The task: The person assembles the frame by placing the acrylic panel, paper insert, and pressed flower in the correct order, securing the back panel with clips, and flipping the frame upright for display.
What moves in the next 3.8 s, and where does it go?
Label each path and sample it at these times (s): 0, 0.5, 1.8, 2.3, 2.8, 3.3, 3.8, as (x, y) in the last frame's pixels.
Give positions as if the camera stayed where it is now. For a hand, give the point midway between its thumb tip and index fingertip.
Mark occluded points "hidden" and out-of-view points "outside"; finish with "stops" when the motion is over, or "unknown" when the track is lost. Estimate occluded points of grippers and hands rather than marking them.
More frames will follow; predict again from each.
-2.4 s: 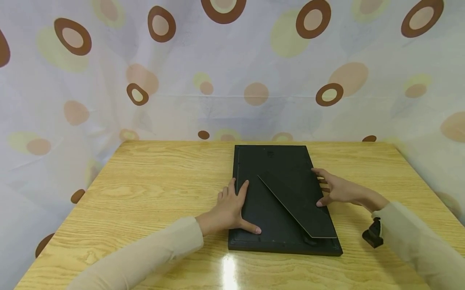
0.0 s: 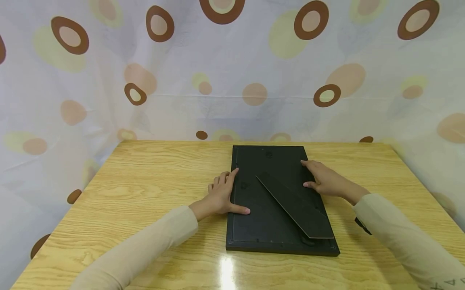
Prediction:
black picture frame with kickstand: (275, 193) (275, 193) (275, 193) (275, 194) (274, 182) (274, 164) hidden
left hand: (249, 186) (249, 187) (249, 181) (249, 180) (247, 171) (241, 155) unknown
right hand: (305, 172) (303, 172) (306, 176) (305, 177) (306, 167) (309, 152) unknown

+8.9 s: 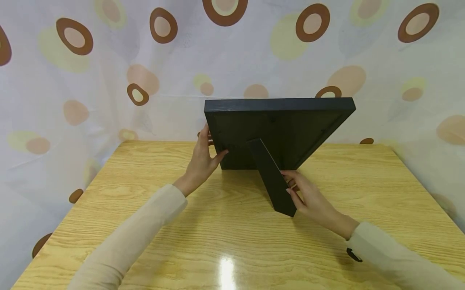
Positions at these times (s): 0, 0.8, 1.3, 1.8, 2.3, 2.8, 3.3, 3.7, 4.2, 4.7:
left hand: (225, 136) (224, 136) (223, 139) (222, 140) (222, 144) (225, 148) (231, 153) (235, 156) (235, 157) (234, 162)
right hand: (288, 180) (310, 166) (316, 158) (314, 155) (312, 147) (310, 139) (307, 133) (305, 130) (310, 125) (323, 105)

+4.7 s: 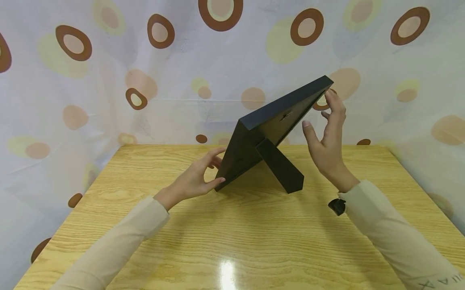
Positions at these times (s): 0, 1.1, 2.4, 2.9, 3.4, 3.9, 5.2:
black picture frame with kickstand: (265, 139) (264, 137) (266, 142) (265, 146) stops
left hand: (231, 164) (235, 171) (256, 186) (267, 193) (267, 188) (250, 153) (242, 145)
right hand: (317, 108) (302, 103) (299, 91) (299, 91) (302, 91) (315, 94) (308, 118)

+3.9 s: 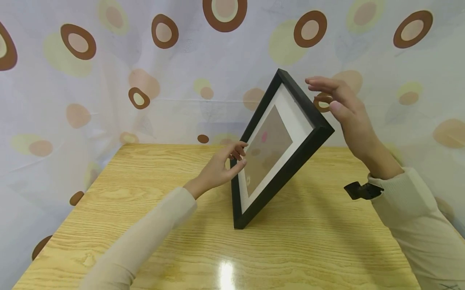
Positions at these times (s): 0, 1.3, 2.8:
left hand: (252, 153) (244, 145) unknown
right hand: (319, 95) (311, 118) unknown

